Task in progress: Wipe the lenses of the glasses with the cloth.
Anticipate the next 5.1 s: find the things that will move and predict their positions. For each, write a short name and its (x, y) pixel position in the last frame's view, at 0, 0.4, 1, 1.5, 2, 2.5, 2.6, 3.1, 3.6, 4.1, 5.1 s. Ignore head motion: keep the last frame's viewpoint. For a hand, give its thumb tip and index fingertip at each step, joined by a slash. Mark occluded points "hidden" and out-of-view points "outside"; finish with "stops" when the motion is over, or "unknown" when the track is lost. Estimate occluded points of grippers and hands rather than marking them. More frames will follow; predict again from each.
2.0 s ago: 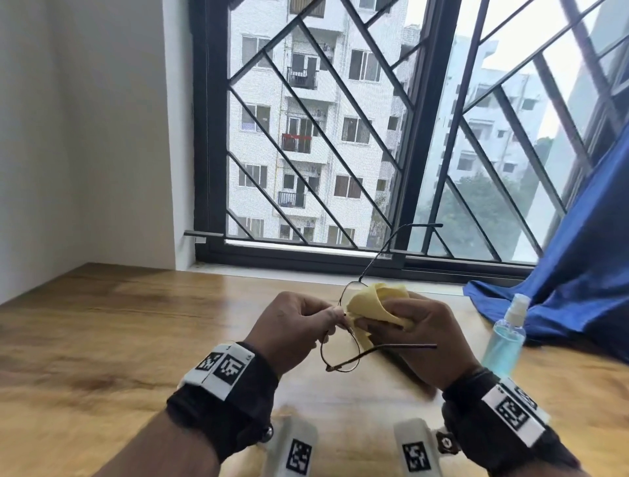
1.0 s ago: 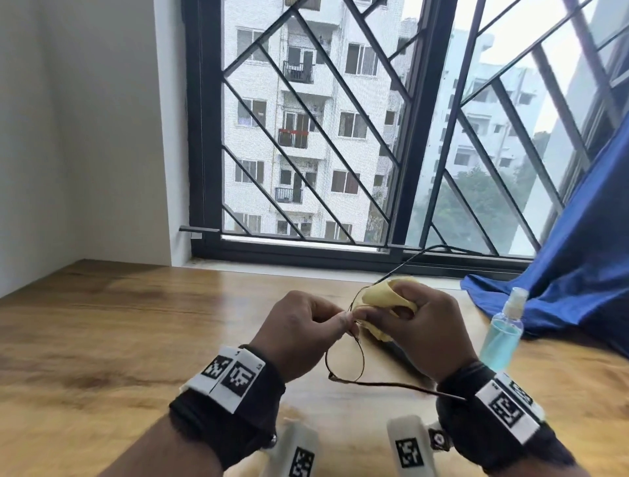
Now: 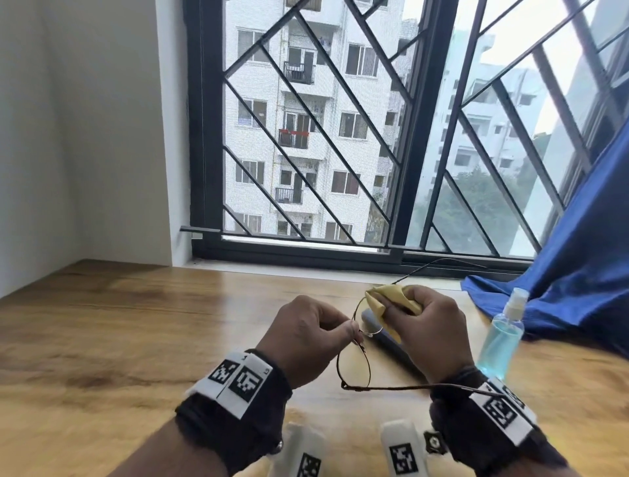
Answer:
yellow cleaning cloth: (389, 303) (381, 310) (371, 304) (377, 310) (385, 311) (385, 311) (379, 316) (376, 315) (381, 316) (391, 309) (377, 319)
left hand: (361, 323)/(363, 337) (359, 323)/(364, 337) (355, 319)/(358, 335) (360, 325)/(362, 347) (359, 327)/(359, 349) (351, 320)/(357, 336) (351, 320)/(357, 335) (360, 326)/(355, 348) (360, 326)/(361, 346) (355, 320)/(360, 336) (353, 325)/(357, 340)
right hand: (373, 299)/(389, 306) (361, 317)/(370, 308) (353, 316)/(358, 305) (359, 318)/(374, 303) (366, 311)/(379, 302) (366, 308)/(377, 307) (359, 317)/(368, 306) (357, 312)/(364, 308) (360, 310)/(368, 305) (373, 300)/(379, 298) (357, 318)/(366, 315)

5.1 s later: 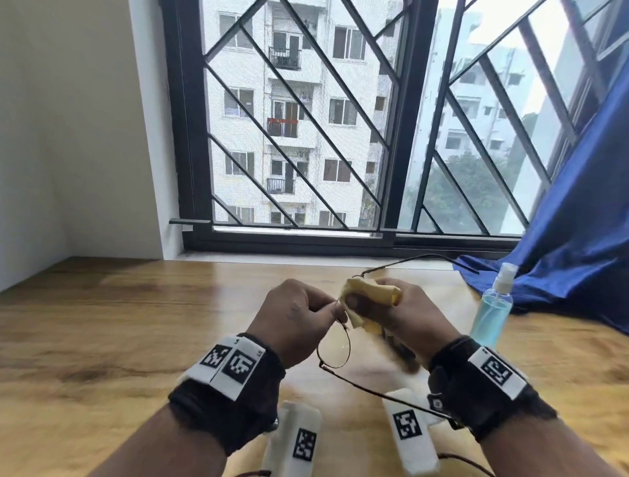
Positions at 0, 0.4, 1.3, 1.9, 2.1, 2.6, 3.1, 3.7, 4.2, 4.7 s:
right hand: (350, 300)/(359, 296) (349, 299)/(360, 299) (352, 297)/(362, 293) (351, 290)/(364, 293) (360, 286)/(371, 292) (355, 297)/(366, 289) (351, 301)/(365, 283) (358, 290)/(377, 275) stops

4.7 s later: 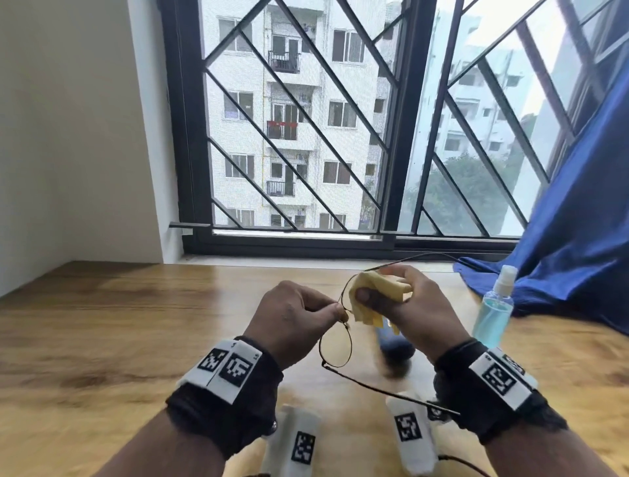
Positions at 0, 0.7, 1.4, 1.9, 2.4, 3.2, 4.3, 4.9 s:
thin wire-frame glasses: (345, 317) (348, 325) (344, 322) (348, 323) (345, 315) (350, 325) (346, 296) (336, 290)
yellow cleaning cloth: (377, 296) (376, 295) (367, 305) (374, 297) (379, 292) (376, 300) (360, 313) (365, 316)
left hand: (343, 307)/(346, 317) (352, 316)/(351, 324) (351, 314)/(354, 324) (355, 313)/(353, 322) (347, 308)/(350, 316) (352, 318)/(352, 322) (341, 296)/(341, 299) (332, 286)/(333, 294)
right hand: (358, 294)/(376, 275) (360, 293)/(381, 267) (348, 306)/(368, 271) (357, 291)/(374, 272) (366, 285)/(377, 275) (355, 297)/(374, 290) (340, 322)/(370, 297) (344, 321)/(363, 300)

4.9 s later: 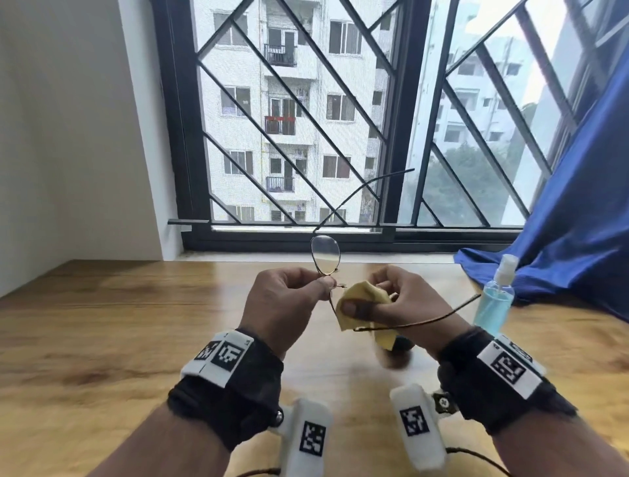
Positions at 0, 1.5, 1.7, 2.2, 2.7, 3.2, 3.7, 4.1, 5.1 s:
thin wire-frame glasses: (335, 282) (340, 280) (337, 280) (337, 283) (341, 287) (343, 287) (344, 290) (347, 289) (338, 282)
yellow cleaning cloth: (365, 308) (368, 302) (366, 308) (367, 318) (367, 313) (373, 316) (372, 320) (377, 324) (363, 314)
left hand: (331, 278)/(333, 287) (337, 282)/(343, 285) (334, 280)/(339, 283) (328, 279)/(332, 284) (335, 286)/(343, 291) (337, 286)/(340, 294) (337, 289)/(340, 298) (340, 288)/(346, 298) (342, 279)/(344, 289)
right hand: (344, 314)/(363, 292) (350, 304)/(359, 285) (353, 294)/(362, 283) (348, 304)/(359, 287) (348, 300)/(360, 281) (353, 297)/(366, 293) (353, 299)/(365, 296) (355, 297)/(372, 297) (354, 315)/(357, 306)

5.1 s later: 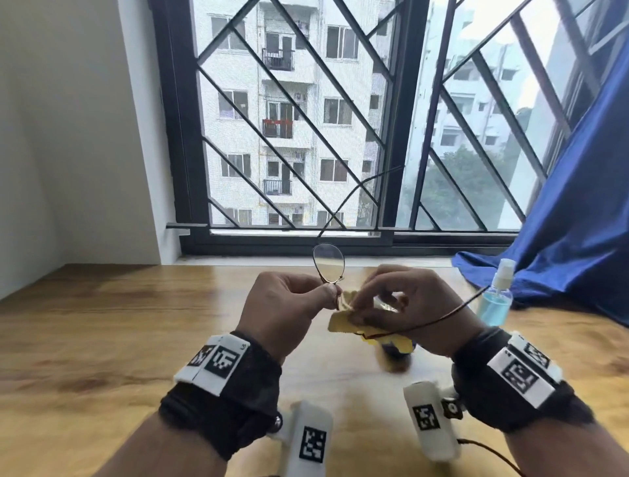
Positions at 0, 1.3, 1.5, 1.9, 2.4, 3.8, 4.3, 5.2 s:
thin wire-frame glasses: (338, 287) (329, 280) (324, 279) (323, 278) (324, 283) (358, 307) (293, 232) (318, 240)
yellow cleaning cloth: (364, 319) (351, 307) (360, 315) (352, 308) (367, 311) (357, 302) (422, 259) (365, 300)
left hand: (342, 284)/(344, 293) (321, 281)/(327, 286) (314, 278)/(319, 282) (313, 279)/(319, 283) (315, 283)/(321, 287) (351, 308)/(354, 313) (281, 232)/(280, 221) (300, 254)/(309, 253)
right hand: (354, 320)/(358, 311) (363, 306)/(347, 289) (370, 307)/(354, 287) (367, 308)/(346, 289) (372, 313)/(355, 297) (379, 281)/(372, 278) (431, 240)/(428, 227) (357, 301)/(357, 295)

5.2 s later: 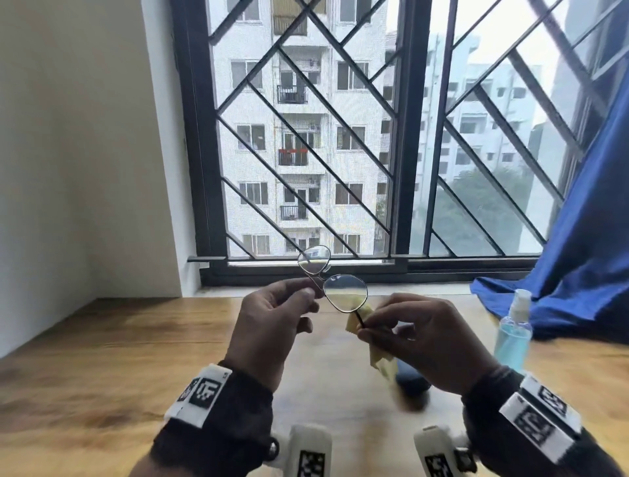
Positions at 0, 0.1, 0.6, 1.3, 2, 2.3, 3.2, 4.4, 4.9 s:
thin wire-frame glasses: (326, 277) (327, 281) (316, 287) (336, 307) (331, 301) (339, 307) (324, 287) (337, 297) (330, 289)
yellow cleaning cloth: (374, 336) (373, 340) (372, 329) (365, 357) (356, 362) (361, 366) (351, 353) (365, 358) (372, 338)
left hand: (310, 291)/(318, 290) (317, 289)/(323, 295) (314, 294)/(317, 296) (336, 312)/(337, 320) (331, 308)/(332, 320) (336, 309)/(337, 322) (324, 292)/(324, 305) (336, 300)/(339, 311) (331, 293)/(330, 309)
right hand: (366, 338)/(366, 331) (365, 341)/(363, 334) (377, 333)/(369, 292) (364, 320)/(372, 311) (356, 336)/(363, 328) (353, 329)/(359, 324) (358, 328)/(369, 327) (355, 334)/(352, 322) (371, 320)/(368, 310)

